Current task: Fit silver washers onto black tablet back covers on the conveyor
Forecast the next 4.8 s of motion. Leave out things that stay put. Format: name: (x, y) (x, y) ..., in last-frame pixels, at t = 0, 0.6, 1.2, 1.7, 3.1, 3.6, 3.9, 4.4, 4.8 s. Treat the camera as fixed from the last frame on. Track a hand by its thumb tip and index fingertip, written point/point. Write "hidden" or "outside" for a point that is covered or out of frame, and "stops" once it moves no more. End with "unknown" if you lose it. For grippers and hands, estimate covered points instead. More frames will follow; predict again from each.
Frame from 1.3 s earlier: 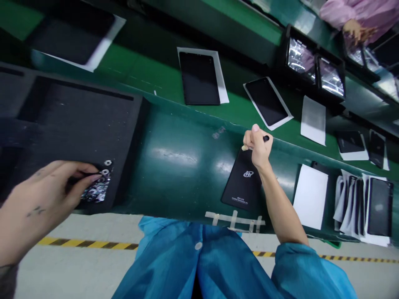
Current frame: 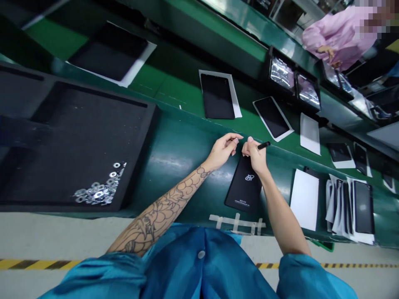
black tablet back cover: (246, 183) (246, 183) (278, 176) (329, 148) stops
black tablet back cover: (272, 117) (272, 117) (272, 117) (272, 117) (254, 161) (244, 173) stops
black pen-like tool with cream tip: (257, 149) (282, 212) (302, 191) hidden (240, 185) (282, 158) (282, 156) (282, 154) (281, 153)
small silver washer: (240, 138) (257, 179) (253, 170) (256, 175) (228, 138) (233, 143) stops
left hand: (241, 140)/(242, 140) (254, 178)/(258, 180) (251, 172)/(252, 172) (254, 173)/(256, 177) (229, 141)/(230, 141) (232, 144)/(232, 143) (234, 146)/(233, 145) (235, 146)/(231, 143) (233, 149)/(229, 138)
right hand: (250, 138)/(249, 156) (270, 198)/(267, 190) (295, 176)/(293, 176) unknown

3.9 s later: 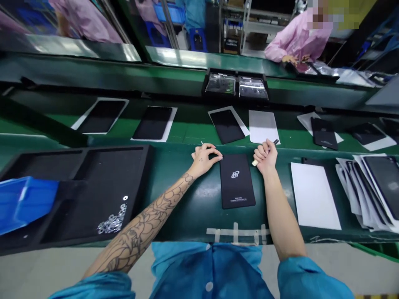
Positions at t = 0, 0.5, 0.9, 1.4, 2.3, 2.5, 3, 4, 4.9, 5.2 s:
black tablet back cover: (237, 180) (237, 180) (237, 180) (237, 180) (237, 180) (237, 180) (237, 180) (237, 180) (251, 183) (281, 161)
black pen-like tool with cream tip: (265, 154) (264, 151) (263, 151) (254, 148) (221, 147) (221, 146) (222, 148) (222, 148) (271, 196) (280, 163)
small silver washer: (221, 157) (221, 157) (221, 158) (223, 157) hidden hidden hidden hidden (238, 155) hidden
small silver washer: hidden hidden hidden hidden hidden (125, 203) (153, 183) (203, 147) (230, 181) (230, 153)
left hand: (221, 157)/(220, 157) (222, 158)/(219, 156) (222, 160)/(216, 152) (224, 159)/(222, 144) (121, 206)/(120, 199) (121, 207)/(122, 206) unknown
right hand: (266, 139)/(269, 153) (266, 139)/(267, 152) (263, 138)/(265, 152) (256, 132)/(254, 150) (213, 135)/(224, 153) (212, 137)/(223, 154) (213, 137)/(223, 155) (213, 138)/(222, 155) (259, 183)/(262, 184) unknown

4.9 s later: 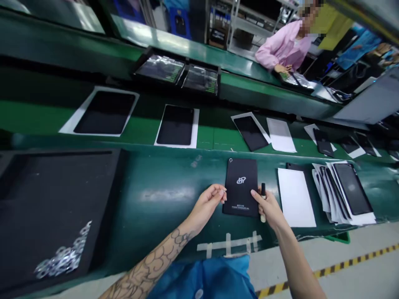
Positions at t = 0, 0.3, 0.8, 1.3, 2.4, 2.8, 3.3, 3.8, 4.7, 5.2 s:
black tablet back cover: (241, 187) (268, 166) (303, 139) stops
black tablet back cover: (251, 132) (251, 132) (256, 130) (247, 124) (229, 190) stops
black pen-like tool with cream tip: (263, 203) (270, 168) (277, 133) (272, 118) (261, 155) (261, 154) (260, 152) (246, 157) (229, 155) (228, 156)
small silver washer: (224, 190) (224, 159) (229, 161) (226, 162) (221, 162) (221, 163) (219, 162) hidden hidden hidden
left hand: (224, 187)/(224, 190) (224, 158)/(224, 158) (227, 162)/(230, 162) (225, 161)/(227, 161) (222, 162)/(221, 163) (222, 162)/(220, 162) (219, 163)/(215, 156) unknown

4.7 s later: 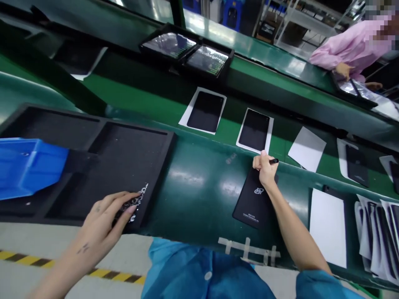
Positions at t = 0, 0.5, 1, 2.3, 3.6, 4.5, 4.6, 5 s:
black tablet back cover: (256, 196) (256, 196) (256, 196) hidden (338, 166) stops
black tablet back cover: (254, 130) (254, 130) (254, 130) (254, 130) (274, 136) (248, 198) stops
black pen-like tool with cream tip: (267, 164) (266, 165) (266, 163) hidden (290, 149) (249, 203) (270, 185) (285, 179)
small silver washer: hidden (140, 198) (148, 188) (257, 193) (259, 195) (235, 164) (234, 161) (236, 175)
left hand: (131, 206)/(139, 196) (134, 201)/(138, 199) (143, 189)/(147, 188) (254, 189)/(255, 192) (257, 194)/(259, 196) (236, 160)/(235, 161) (234, 159)/(233, 159) (229, 169)/(228, 170)

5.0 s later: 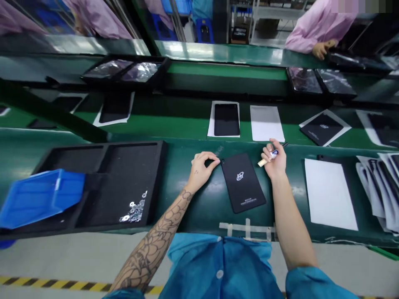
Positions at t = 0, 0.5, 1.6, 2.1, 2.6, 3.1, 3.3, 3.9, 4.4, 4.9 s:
black pen-like tool with cream tip: (272, 155) (269, 154) (226, 151) (221, 151) (220, 154) (222, 153) (221, 153) (223, 154) (221, 149) (273, 193)
small silver washer: hidden hidden hidden hidden hidden hidden hidden (139, 207) (159, 181) (239, 197)
left hand: (218, 160)/(217, 161) (222, 160)/(220, 161) (187, 151)/(186, 151) (142, 205)/(143, 203) (140, 201)/(140, 207) (132, 204)/(133, 207) (136, 206)/(138, 205) (132, 211)/(136, 208) (158, 186)/(158, 185) (238, 197)/(237, 198)
right hand: (274, 142)/(273, 142) (268, 142)/(267, 142) (219, 138)/(224, 152) (213, 137)/(226, 154) (210, 143)/(223, 159) (210, 143)/(223, 159) (211, 142)/(222, 159) (213, 144)/(223, 160) (214, 138)/(222, 155) (259, 180)/(259, 176)

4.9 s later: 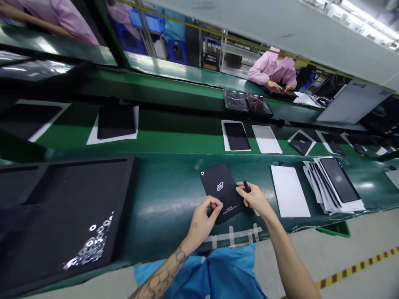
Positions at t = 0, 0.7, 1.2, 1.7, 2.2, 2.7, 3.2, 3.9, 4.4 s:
black tablet back cover: (222, 193) (276, 139) stops
black tablet back cover: (236, 136) (236, 136) (231, 133) (226, 156) (221, 186) stops
black pen-like tool with cream tip: (251, 196) (248, 157) (247, 139) (241, 138) (230, 138) (246, 157) (248, 154) (229, 153) (214, 151)
small silver washer: (221, 205) (211, 167) (209, 170) (203, 168) (184, 167) (216, 162) (220, 159) (215, 162) hidden
left hand: (221, 205)/(220, 206) (216, 170)/(216, 169) (215, 170)/(215, 169) (208, 166)/(209, 166) (188, 167)/(188, 167) (214, 161)/(212, 162) (215, 161)/(211, 161) (215, 162)/(209, 159) (90, 225)/(85, 223)

